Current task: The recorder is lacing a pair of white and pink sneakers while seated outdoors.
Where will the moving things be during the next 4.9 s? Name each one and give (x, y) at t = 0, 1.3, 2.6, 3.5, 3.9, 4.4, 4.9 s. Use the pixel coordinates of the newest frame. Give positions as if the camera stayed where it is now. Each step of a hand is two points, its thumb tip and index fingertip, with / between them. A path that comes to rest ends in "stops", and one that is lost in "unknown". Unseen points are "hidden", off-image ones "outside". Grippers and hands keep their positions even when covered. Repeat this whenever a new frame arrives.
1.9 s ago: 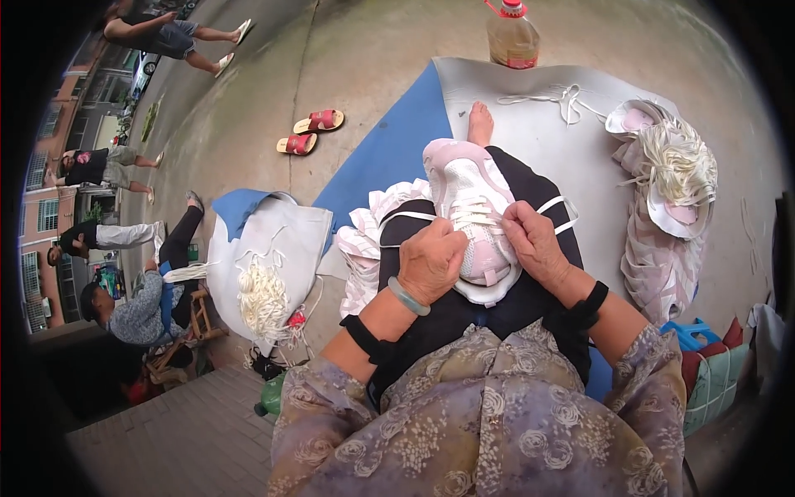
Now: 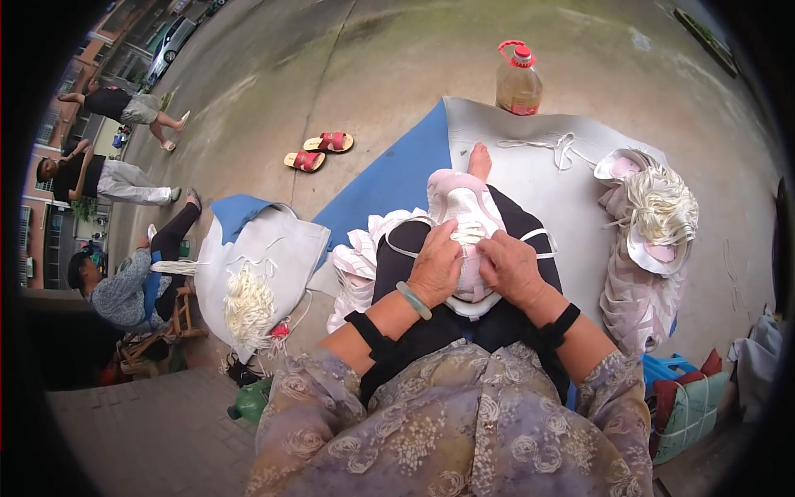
left hand: (460, 260)/(457, 256) (446, 261)/(440, 253) (435, 252)/(442, 238) (449, 274)/(450, 244) (436, 278)/(433, 247) (403, 227)/(395, 194) (448, 243)/(440, 220)
right hand: (485, 261)/(482, 249) (538, 260)/(536, 250) (577, 275)/(581, 274) (501, 263)/(508, 264) (508, 258)/(515, 265) (534, 202)/(526, 193) (510, 224)/(505, 209)

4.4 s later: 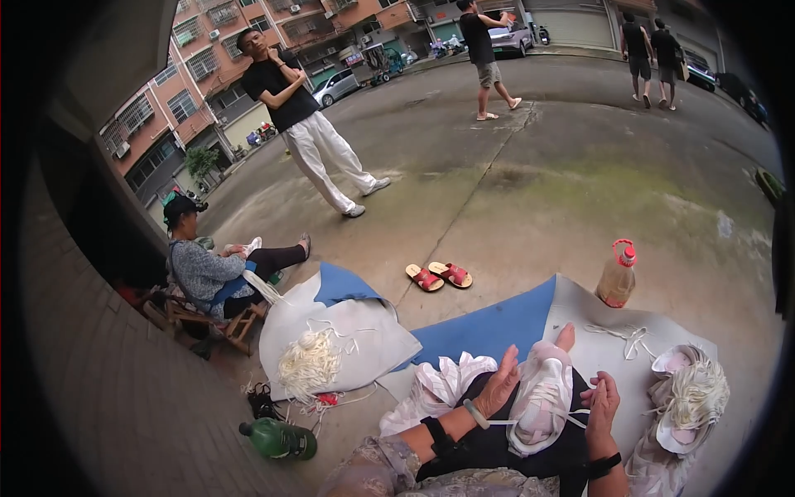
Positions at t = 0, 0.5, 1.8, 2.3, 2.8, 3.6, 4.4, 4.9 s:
white shoelace: (543, 398) (548, 392) (554, 386) (541, 392) (551, 393) (552, 399) (547, 394) (544, 394)
left hand: (515, 374)/(511, 348) (535, 395)/(530, 378) (541, 435)/(555, 410) (521, 411)/(531, 380) (536, 426)/(546, 415) (509, 404)/(507, 404) (518, 404)/(523, 394) (525, 415)/(532, 407)
right hand: (602, 381)/(598, 374) (579, 394)/(579, 383) (583, 398)/(582, 402) (574, 399)/(573, 404) (575, 374)/(574, 379) (591, 374)/(588, 378) (646, 370)/(642, 373) (550, 421)/(553, 415)

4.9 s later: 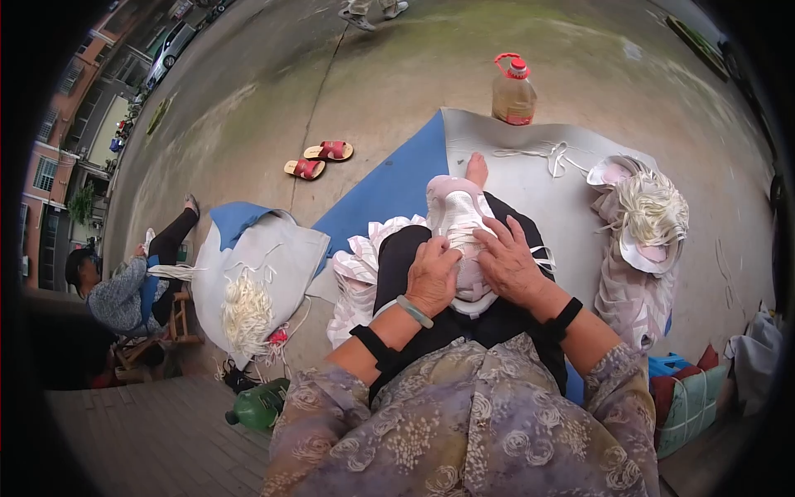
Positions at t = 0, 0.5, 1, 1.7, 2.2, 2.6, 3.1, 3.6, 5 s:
white and pink sneaker: (462, 241) (461, 240) (462, 240) (466, 231) (465, 231) (465, 236) (463, 234) (463, 223) (465, 238)
white shoelace: (465, 237) (464, 235) (465, 238) (480, 243) (471, 232) (468, 233) (464, 231) (469, 228) (459, 243)
left hand: (454, 270)/(457, 257) (448, 267)/(454, 256) (443, 270)/(452, 259) (470, 257)/(471, 250) (471, 249)/(474, 242) (454, 236)/(460, 220) (448, 236)/(455, 214) (462, 240)/(470, 216) (366, 265)/(365, 262)
right hand: (487, 268)/(487, 259) (484, 264)/(486, 254) (491, 274)/(490, 264) (510, 240)/(508, 238) (488, 246)/(487, 244) (483, 250)/(480, 250) (482, 258)/(477, 252) (469, 258)/(468, 252) (475, 281)/(483, 257)

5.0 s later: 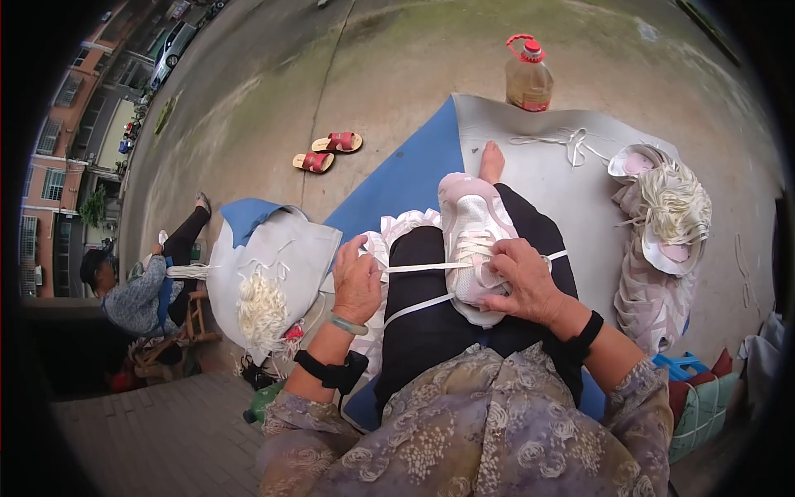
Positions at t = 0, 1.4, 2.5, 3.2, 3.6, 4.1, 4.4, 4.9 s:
left hand: (375, 273)/(373, 270) (380, 308)/(382, 304) (433, 283)/(436, 287) (446, 261)/(435, 268) (438, 257)/(437, 265) (451, 254)/(446, 255) (454, 251)/(449, 253) (461, 252)/(455, 249)
right hand: (489, 292)/(498, 266) (591, 266)/(594, 268) (527, 266)/(522, 266) (522, 261)/(520, 256) (519, 260)/(520, 254) (510, 272)/(523, 269) (479, 284)/(482, 282) (477, 272)/(473, 268)

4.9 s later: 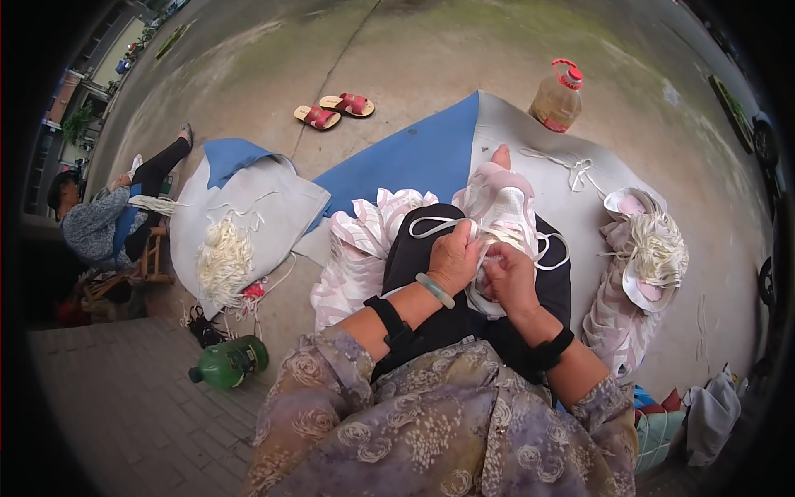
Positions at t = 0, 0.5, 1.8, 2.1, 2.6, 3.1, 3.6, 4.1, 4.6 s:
left hand: (478, 240)/(473, 236) (476, 233)/(472, 238) (468, 230)/(468, 239) (466, 229)/(468, 241) (463, 226)/(463, 228) (462, 232)/(464, 228) (474, 266)/(462, 239) (464, 254)/(455, 226) (511, 269)/(510, 265)
right hand: (488, 263)/(485, 258) (483, 259)/(487, 254) (477, 256)/(484, 250) (481, 263)/(486, 256) (499, 284)/(501, 279) (620, 343)/(620, 343) (559, 293)/(569, 295) (505, 276)/(516, 271) (517, 273)/(529, 261)

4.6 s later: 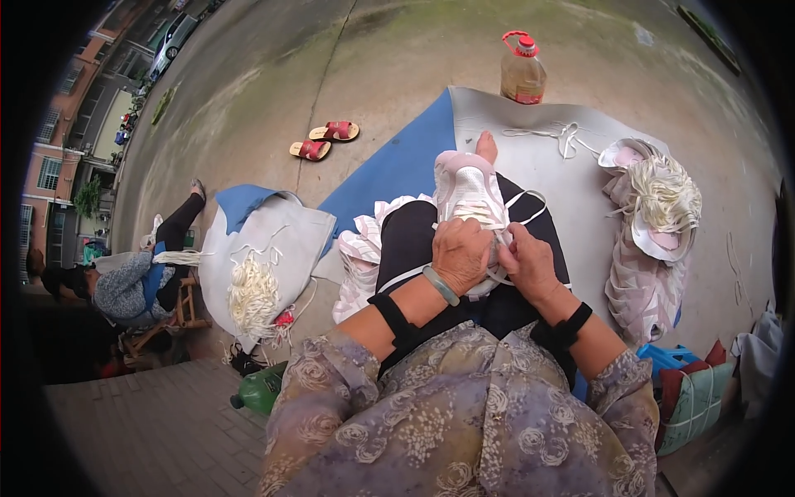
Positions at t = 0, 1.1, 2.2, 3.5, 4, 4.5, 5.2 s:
white and pink sneaker: (471, 214) (473, 223) (481, 228) stops
white shoelace: (476, 214) (475, 223) (480, 229) (479, 226) (482, 226) stops
left hand: (488, 245)/(487, 242) (325, 311)/(323, 308) (456, 277)/(442, 266) (374, 277)/(379, 271) (371, 251)/(368, 275) (453, 249)/(449, 267) (458, 250)/(449, 272)
right hand: (499, 249)/(509, 234) (504, 248)/(512, 234) (519, 243)/(524, 248) (590, 279)/(593, 276) (594, 253)/(590, 269) (520, 249)/(519, 260) (525, 252)/(523, 260)

